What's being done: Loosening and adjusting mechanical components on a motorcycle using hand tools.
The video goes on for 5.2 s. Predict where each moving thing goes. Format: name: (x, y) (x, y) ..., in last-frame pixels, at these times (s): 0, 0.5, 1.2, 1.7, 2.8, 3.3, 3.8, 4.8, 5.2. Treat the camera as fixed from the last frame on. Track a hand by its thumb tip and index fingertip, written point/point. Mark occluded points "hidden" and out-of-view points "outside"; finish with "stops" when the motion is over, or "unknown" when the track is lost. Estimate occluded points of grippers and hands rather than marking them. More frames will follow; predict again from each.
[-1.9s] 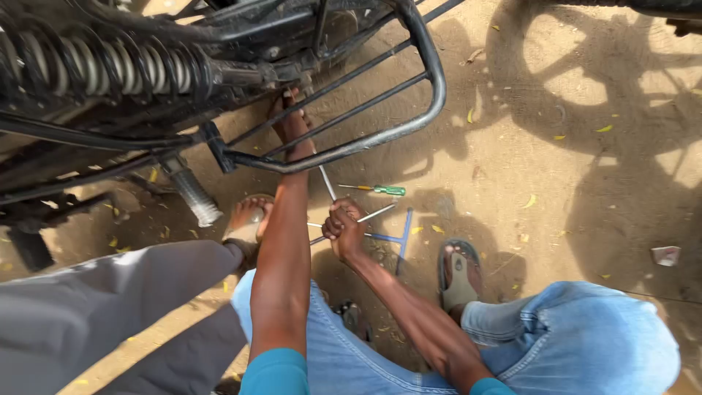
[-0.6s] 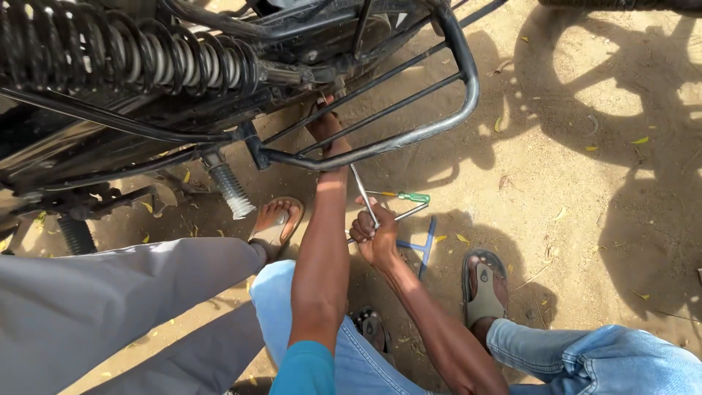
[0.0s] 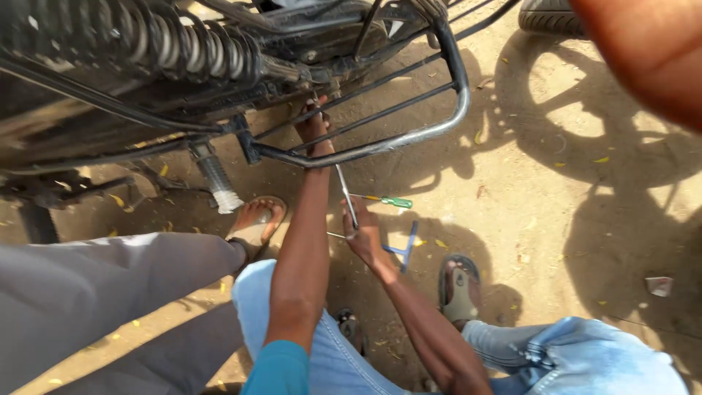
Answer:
silver T-handle socket wrench: (340, 178) (347, 174) (339, 168) (344, 185) (345, 162) (344, 165) (344, 164) (352, 175) (356, 166)
left hand: (309, 102)/(325, 101) (306, 108)/(322, 104) (309, 92)/(325, 99) (316, 99)/(332, 110) (372, 220)/(370, 216) (368, 226)/(369, 214) (362, 228)/(357, 224) (336, 121)/(342, 119) (341, 117)/(355, 120)
right hand: (345, 208)/(345, 200) (383, 208)/(368, 207) (368, 203)/(366, 223) (378, 223)/(352, 220) (376, 201)/(364, 209) (380, 203)/(376, 212) (377, 205)/(376, 213) (384, 198)/(376, 207) (390, 195)/(384, 214)

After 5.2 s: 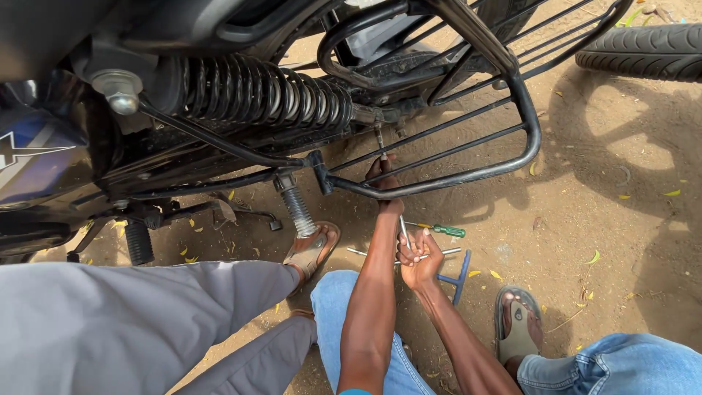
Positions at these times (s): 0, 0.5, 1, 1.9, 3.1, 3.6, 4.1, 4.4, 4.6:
silver T-handle socket wrench: (396, 202) (401, 205) (392, 202) (387, 205) (356, 227) (348, 225) (343, 226) (352, 231) (351, 233)
blue T-handle socket wrench: (442, 278) (442, 278) (442, 278) (442, 278) (442, 278) (395, 265) (415, 234) (395, 207) (367, 192)
left hand: (383, 157)/(395, 160) (395, 187)/(388, 185) (408, 235)/(399, 245) (409, 240)/(403, 249) (365, 231)/(369, 234) (359, 233)/(354, 235) (355, 228)/(351, 228) (363, 235)/(362, 236) (367, 241)/(361, 244)
right hand: (429, 231)/(423, 249) (436, 226)/(428, 245) (438, 227)/(425, 235) (450, 226)/(442, 250) (433, 252)/(433, 253) (415, 272)/(414, 258) (446, 254)/(447, 248) (427, 223)/(427, 216) (407, 213)/(405, 208)

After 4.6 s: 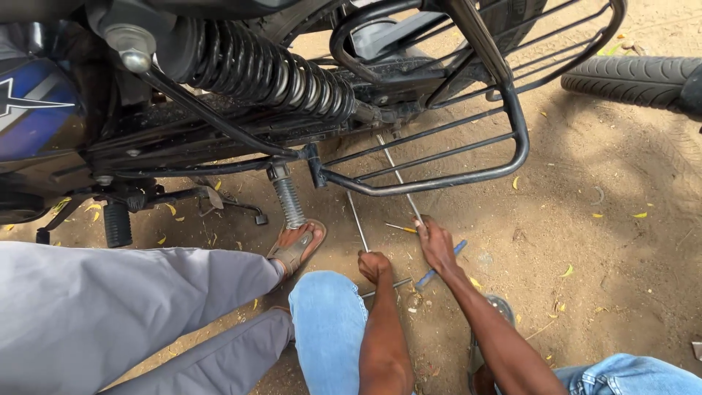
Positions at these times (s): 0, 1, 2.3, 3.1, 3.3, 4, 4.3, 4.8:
silver T-handle socket wrench: (363, 239) (345, 221) stops
blue T-handle socket wrench: (411, 203) (399, 204) (350, 200) (346, 187) (345, 199) (345, 215) (347, 213) (283, 210)
left hand: (373, 248)/(366, 250) (390, 133)/(392, 129) (386, 131)/(387, 126) (384, 128)/(394, 125) (385, 128)/(386, 122) (384, 129)/(390, 125) (383, 129)/(390, 124) (314, 206)/(322, 209)
right hand: (420, 223)/(417, 218) (408, 220)/(404, 224) (412, 218)/(398, 224) (402, 215)/(397, 217) (403, 217)/(406, 212) (404, 235)/(410, 212) (411, 235)/(418, 212) (418, 240)/(418, 210)

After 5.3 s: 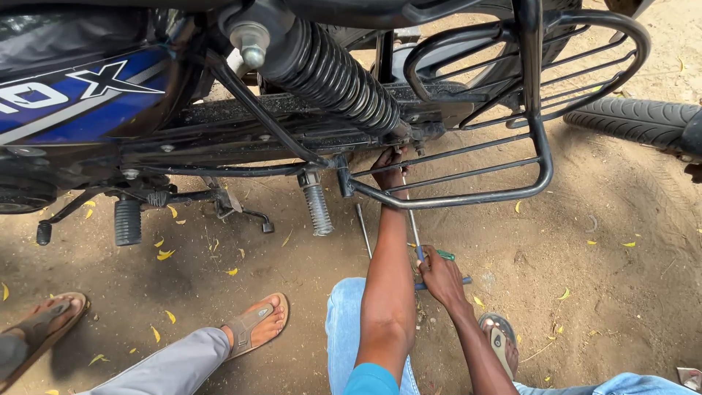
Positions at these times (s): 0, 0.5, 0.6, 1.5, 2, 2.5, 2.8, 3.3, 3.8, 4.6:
silver T-handle socket wrench: (366, 241) (366, 241) (366, 241) (366, 241) (372, 250) (381, 249) (399, 243) (443, 216) (441, 177) (432, 153)
blue T-handle socket wrench: (412, 222) (417, 216) (414, 217) (432, 244) (429, 246) (431, 239) (436, 232) stops
left hand: (277, 302)/(278, 310) (331, 231)/(333, 233) (352, 207)/(355, 208) (386, 214)/(376, 213) (383, 236)/(374, 235) (374, 260)/(367, 259) (389, 258)/(376, 251) (409, 202)/(400, 196) (403, 149)/(407, 147) (402, 147)/(406, 145)
right hand: (420, 263)/(423, 249) (432, 254)/(418, 244) (424, 253)/(411, 244) (443, 269)/(448, 258) (439, 273)/(443, 261) (431, 264)/(422, 252) (416, 258)/(413, 244) (422, 224)/(414, 220) (417, 206)/(414, 210) (416, 196)/(407, 196)

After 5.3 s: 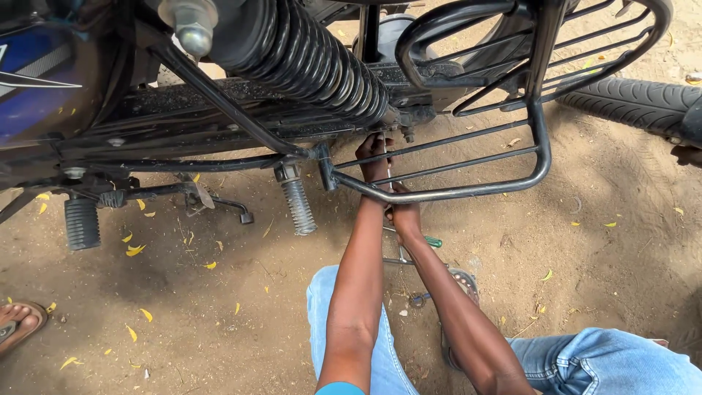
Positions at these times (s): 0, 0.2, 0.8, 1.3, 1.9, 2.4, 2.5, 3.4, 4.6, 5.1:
silver T-handle socket wrench: (392, 191) (395, 212) (395, 212) (393, 216) (391, 214) (395, 212) (393, 214) (394, 212) (395, 211) (399, 209)
left hand: (381, 133)/(388, 132) (382, 134)/(389, 140) (379, 132)/(384, 139) (378, 133)/(384, 142) (378, 135)/(382, 144) stops
right hand: (395, 196)/(391, 183) (394, 202)/(388, 193) (392, 239)/(365, 255) (395, 234)/(375, 244) (397, 229)/(395, 244) (403, 230)/(400, 246) (403, 227)/(401, 246) (403, 224)/(399, 243) (403, 225)/(397, 243) (406, 221)/(407, 239)

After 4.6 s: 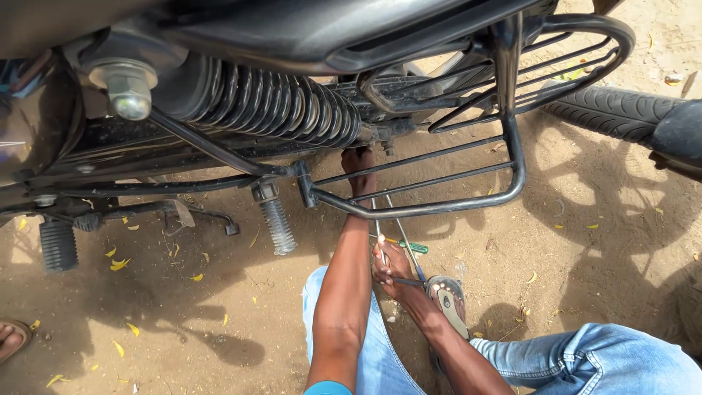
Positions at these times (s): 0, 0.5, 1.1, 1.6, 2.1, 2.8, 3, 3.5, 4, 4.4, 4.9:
silver T-handle socket wrench: (376, 222) (381, 219) (379, 213) (379, 214) (381, 213) (380, 206) (386, 221) (394, 207) (383, 216) (369, 217) (360, 219)
left hand: (366, 150)/(358, 159) (364, 150)/(360, 155) (368, 142)/(367, 150) (364, 136)/(367, 145) (367, 137)/(368, 147) (367, 129)/(371, 136) (372, 134)/(372, 142) (369, 147)/(372, 155) (324, 143)/(313, 141) (264, 160)/(253, 150) (251, 141)/(246, 137)
right hand: (383, 237)/(377, 256) (386, 233)/(387, 252) (384, 227)/(384, 249) (380, 223)/(380, 242) (384, 218)/(386, 242) (384, 218)/(386, 240) (383, 219)/(383, 238) (391, 213)/(382, 222) (386, 236)/(387, 243) (371, 232)/(377, 250) (369, 238)/(371, 256)

